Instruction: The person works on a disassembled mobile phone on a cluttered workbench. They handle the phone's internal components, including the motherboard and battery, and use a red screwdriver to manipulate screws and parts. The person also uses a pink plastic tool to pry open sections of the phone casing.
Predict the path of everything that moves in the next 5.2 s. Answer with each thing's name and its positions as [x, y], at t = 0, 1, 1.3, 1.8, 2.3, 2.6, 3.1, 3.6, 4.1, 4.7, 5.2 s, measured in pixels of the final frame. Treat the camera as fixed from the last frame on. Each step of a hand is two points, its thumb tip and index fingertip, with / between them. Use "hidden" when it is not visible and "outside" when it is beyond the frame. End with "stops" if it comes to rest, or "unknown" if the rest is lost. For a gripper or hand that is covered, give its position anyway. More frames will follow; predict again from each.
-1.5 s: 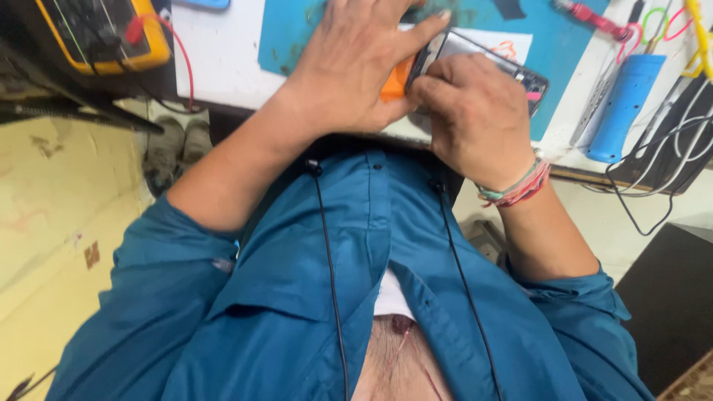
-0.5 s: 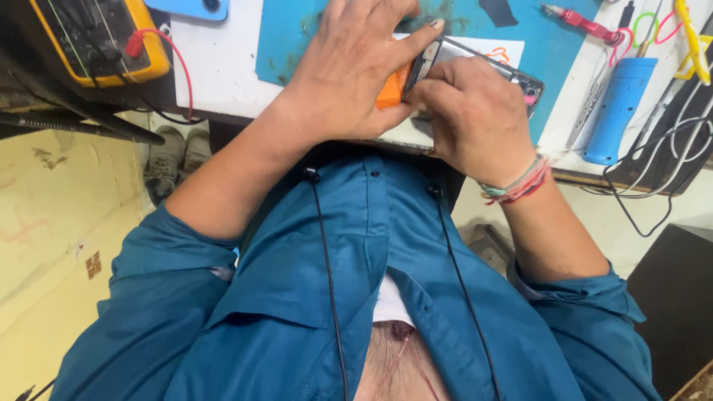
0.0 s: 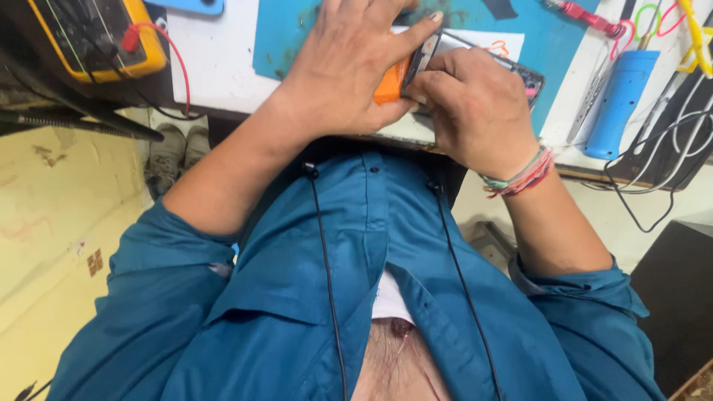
disassembled mobile phone: [475, 67] [478, 71] [483, 79] [481, 83] [481, 83] [483, 86] [462, 82] [457, 81] [460, 82] [459, 82] [463, 77]
pink plastic cutter tool: [529, 92] [537, 78] [513, 99] [515, 119] [458, 151] [503, 139] [520, 126] [500, 106] [480, 121] [476, 128] [475, 126]
left hand: [406, 98]/[429, 20] [406, 103]/[426, 27] [407, 112]/[423, 84] [374, 50]/[342, 50] [417, 108]/[391, 112] [426, 121]/[450, 50] [412, 164]/[429, 73] [405, 163]/[446, 12] [409, 161]/[459, 12] [418, 151]/[459, 13] [420, 142]/[462, 18]
right hand: [434, 99]/[418, 95] [445, 107]/[426, 103] [490, 90]/[501, 83] [501, 118]/[515, 105] [445, 145]/[454, 141] [521, 128]/[524, 103] [497, 91]/[496, 80] [468, 69]/[470, 61] [450, 86]/[453, 79] [440, 94]/[441, 89] [438, 95]/[440, 93]

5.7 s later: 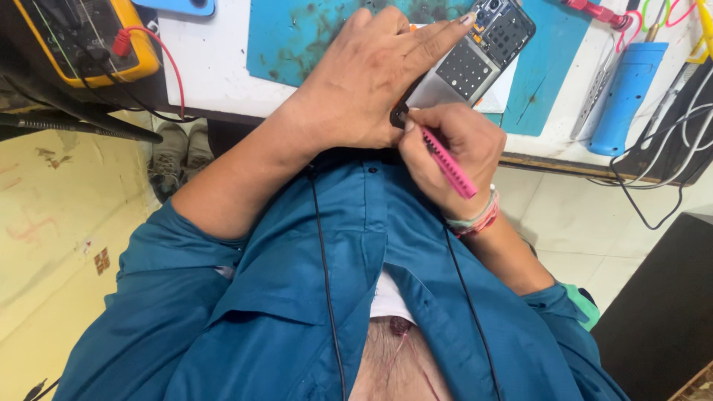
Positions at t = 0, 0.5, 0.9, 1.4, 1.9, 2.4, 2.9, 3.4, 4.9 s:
pink plastic cutter tool: [443, 158] [457, 146] [456, 145] [461, 150] [463, 159] [461, 159] [458, 158] [459, 149] [469, 146]
left hand: [421, 123]/[466, 14] [415, 131]/[457, 41] [411, 130]/[457, 42] [409, 135]/[455, 43] [410, 132]/[454, 41] [410, 134]/[455, 41] [411, 134]/[454, 43] [407, 133]/[454, 42] [411, 140]/[454, 46]
right hand: [417, 116]/[420, 110] [421, 116]/[423, 112] [420, 119]/[420, 114] [421, 128]/[423, 123] [422, 135]/[422, 131] [419, 133]/[419, 127] [417, 133]/[418, 128] [423, 120]/[426, 111] [424, 130]/[422, 121]

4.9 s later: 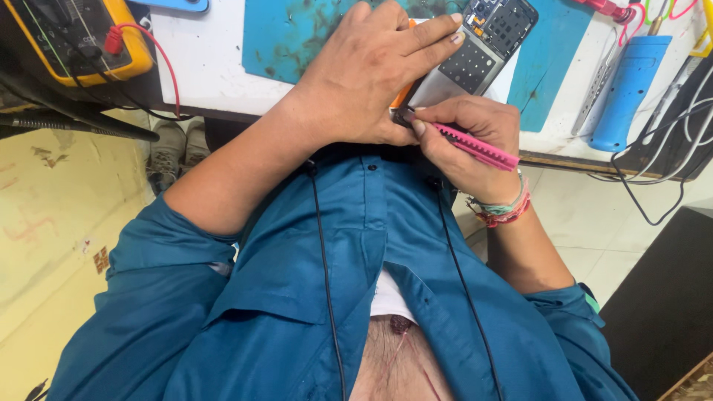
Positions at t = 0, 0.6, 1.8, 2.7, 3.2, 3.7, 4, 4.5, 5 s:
pink plastic cutter tool: [468, 141] [468, 149] [478, 146] [466, 146] [467, 147] [509, 105] [507, 91] [511, 91] [498, 104]
left hand: [409, 135]/[453, 39] [408, 134]/[453, 38] [413, 132]/[456, 35] [406, 134]/[455, 37] [408, 134]/[456, 38] [414, 152]/[455, 5] [416, 148]/[433, 71] [417, 142]/[427, 83] [414, 140]/[426, 80]
right hand: [423, 125]/[420, 116] [421, 132]/[421, 123] [426, 124]/[427, 117] [421, 126]/[420, 117] [422, 124]/[422, 117] [472, 66]/[481, 61] [470, 53]/[477, 47] [472, 55]/[478, 54] [454, 66]/[460, 65]

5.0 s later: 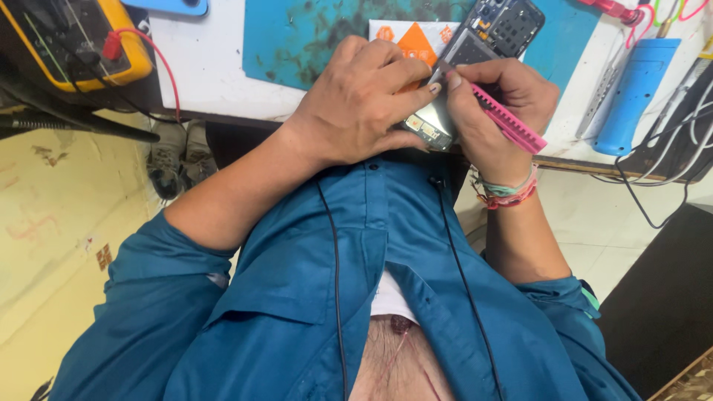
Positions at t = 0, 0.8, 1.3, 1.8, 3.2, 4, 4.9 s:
pink plastic cutter tool: [499, 113] [500, 111] [520, 95] [528, 82] [554, 34] [555, 38] [555, 32]
right hand: [455, 74]/[461, 73] [459, 70]/[469, 70] [479, 51]/[484, 50] [479, 40]/[485, 40] outside/[504, 5] [503, 4]/[498, 5] outside

